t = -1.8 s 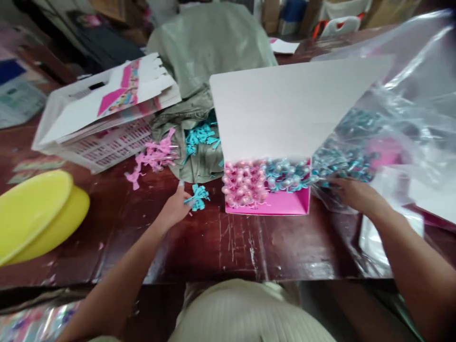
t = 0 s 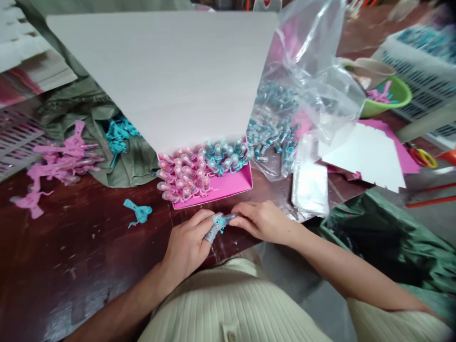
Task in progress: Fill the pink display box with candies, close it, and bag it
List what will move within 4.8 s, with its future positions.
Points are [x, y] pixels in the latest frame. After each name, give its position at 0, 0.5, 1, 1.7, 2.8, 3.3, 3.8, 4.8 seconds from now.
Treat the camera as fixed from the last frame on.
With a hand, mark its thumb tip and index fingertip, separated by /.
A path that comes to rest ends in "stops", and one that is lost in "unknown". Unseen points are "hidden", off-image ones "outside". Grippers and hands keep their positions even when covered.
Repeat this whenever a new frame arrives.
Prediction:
teal plastic toy handles: [220, 223] [214, 218] [221, 219] [222, 222] [220, 163] hidden hidden hidden
teal plastic toy handles: [139, 212] [139, 212] [139, 212] [139, 212] [142, 210] [193, 232] [225, 221] [229, 217]
clear candy tube with blue base: [230, 218] [217, 203] [231, 205] [237, 208] hidden hidden hidden hidden
clear candy tube with blue base: hidden [270, 157] [239, 220] [237, 214] hidden hidden hidden hidden
clear candy tube with blue base: hidden hidden hidden hidden hidden [264, 146] [238, 214] [237, 201]
left hand: [206, 230]/[223, 220] [220, 225]/[219, 220] [224, 226]/[222, 229] [227, 229]/[220, 215] [137, 218]/[143, 209] [189, 236]/[194, 233] [221, 226]/[228, 233] [230, 225]/[232, 219]
right hand: [233, 224]/[232, 219] [265, 161]/[264, 157] [239, 228]/[231, 219] [238, 228]/[230, 211] [218, 178]/[221, 176] [265, 150]/[264, 150] [240, 224]/[232, 213] [273, 139]/[276, 142]

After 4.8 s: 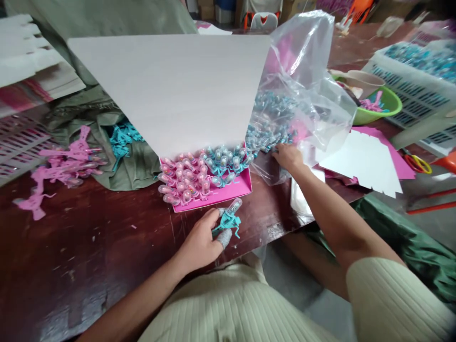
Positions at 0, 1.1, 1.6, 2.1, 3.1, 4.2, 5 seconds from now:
teal plastic toy handles: [228, 221] [227, 218] [264, 197] [233, 174] [226, 175] hidden hidden
clear candy tube with blue base: [235, 205] [238, 204] [286, 189] [244, 167] hidden hidden hidden
clear candy tube with blue base: [275, 150] [246, 215] [288, 193] [247, 172] hidden hidden hidden
left hand: [229, 229]/[230, 224] [235, 224]/[228, 226] [233, 202]/[230, 190] [207, 183]/[217, 172] unknown
right hand: [270, 146]/[274, 149] [255, 215]/[253, 224] [268, 203]/[264, 188] [247, 178]/[250, 171] [251, 169]/[251, 169] [245, 139]/[250, 138] [231, 184]/[223, 158]

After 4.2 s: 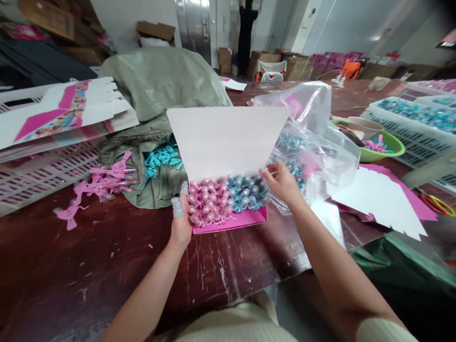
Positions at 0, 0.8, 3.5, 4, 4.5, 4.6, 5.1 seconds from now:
teal plastic toy handles: hidden hidden hidden hidden [233, 242] [236, 245] [241, 247]
right hand: [262, 170]/[266, 168] [250, 209]/[245, 185] [252, 251]/[248, 232] [253, 265]/[243, 246] [253, 255]/[250, 236] [254, 249]/[254, 243] [292, 199]/[286, 196]

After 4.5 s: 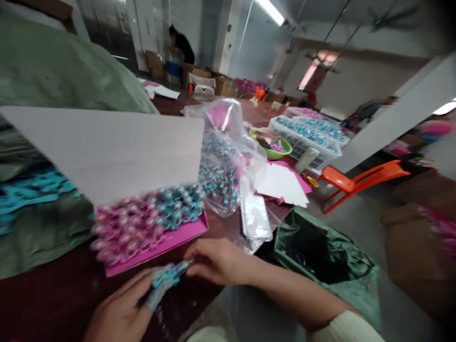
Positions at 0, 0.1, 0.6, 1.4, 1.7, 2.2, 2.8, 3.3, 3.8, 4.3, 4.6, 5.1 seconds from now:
teal plastic toy handles: [167, 276] [171, 279] [177, 278] [170, 284] [166, 293] [171, 288] [185, 234] [178, 234] [184, 226] hidden hidden hidden
teal plastic toy handles: hidden hidden hidden hidden hidden hidden hidden hidden hidden [52, 340] [149, 302] [164, 287]
clear candy tube with blue base: [184, 266] [185, 268] [185, 259] [181, 261] [180, 271] [180, 268] [194, 225] hidden hidden hidden hidden hidden
clear candy tube with blue base: hidden hidden [229, 198] [188, 278] [185, 286] [189, 288] [196, 229] hidden hidden hidden hidden hidden
clear candy tube with blue base: hidden hidden hidden hidden hidden hidden hidden hidden [220, 188] [219, 205] [163, 286] [181, 275]
left hand: [146, 293]/[170, 273] [148, 297]/[170, 276] [183, 288]/[182, 281] [174, 291]/[173, 289] [169, 298]/[170, 300] [179, 300]/[175, 301] [141, 253]/[158, 245] [118, 253]/[123, 242] [95, 218]/[91, 209] outside/[45, 329] [146, 311]/[153, 315] [159, 298]/[173, 287]
right hand: [182, 286]/[182, 261] [184, 277]/[187, 268] [229, 204]/[225, 203] [187, 290]/[181, 283] [185, 302]/[182, 287] [195, 296]/[191, 279] [193, 239]/[201, 232] [174, 240]/[180, 235] [215, 193]/[214, 192] [215, 214]/[214, 201] [164, 299]/[151, 290] [180, 296]/[177, 265]

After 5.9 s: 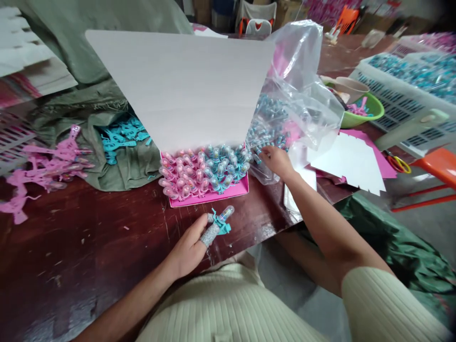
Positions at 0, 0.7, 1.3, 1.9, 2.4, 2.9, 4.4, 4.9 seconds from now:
pink display box with lid: [202, 143] [202, 143] [202, 143] [202, 143] [202, 143] [202, 143] [201, 145] [214, 180]
teal plastic toy handles: [220, 223] [218, 220] [218, 224] [242, 187] [241, 188] [229, 187] hidden hidden
clear candy tube with blue base: [228, 212] [227, 207] [231, 214] [255, 179] hidden hidden hidden hidden
clear candy tube with blue base: [262, 153] [236, 222] [236, 224] [257, 181] [252, 183] hidden hidden hidden
left hand: [218, 229]/[219, 232] [229, 230]/[225, 223] [219, 229]/[215, 234] [218, 188]/[231, 183] [218, 184]/[228, 183] [131, 168]/[146, 153] [137, 178]/[164, 158] [98, 140]/[153, 133]
right hand: [257, 153]/[259, 154] [240, 227]/[233, 217] [239, 226]/[239, 229] [258, 185]/[265, 184] [252, 186]/[252, 183] [243, 183]/[243, 182] [260, 162]/[243, 151] [279, 131]/[244, 129]

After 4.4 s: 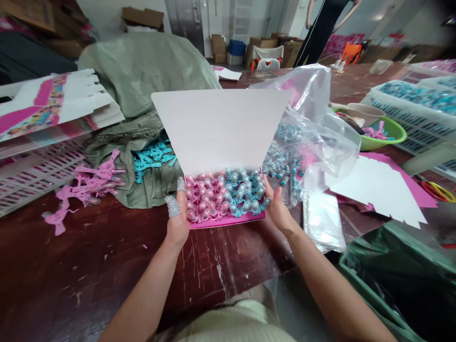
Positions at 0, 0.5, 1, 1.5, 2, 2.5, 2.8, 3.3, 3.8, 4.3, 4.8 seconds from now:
pink display box with lid: [223, 168] [234, 202] [228, 195] [227, 196] [228, 196] [229, 192] [230, 194] [230, 193] [238, 192] [234, 197] [228, 197]
left hand: [167, 197]/[189, 178] [143, 165]/[183, 158] [177, 195]/[173, 194] [177, 198]/[171, 197] [175, 201]/[171, 196] [213, 218]/[209, 217] [207, 225]/[204, 227] [190, 202]/[186, 198] [192, 204]/[189, 201] [187, 209]/[186, 205] [183, 207]/[181, 208]
right hand: [280, 186]/[261, 173] [298, 158]/[263, 154] [280, 189]/[285, 189] [281, 195]/[285, 195] [280, 192]/[285, 191] [277, 192]/[283, 193] [277, 195]/[281, 194] [282, 190]/[287, 181] [219, 211]/[208, 205] [227, 221]/[207, 216] [281, 202]/[286, 189]

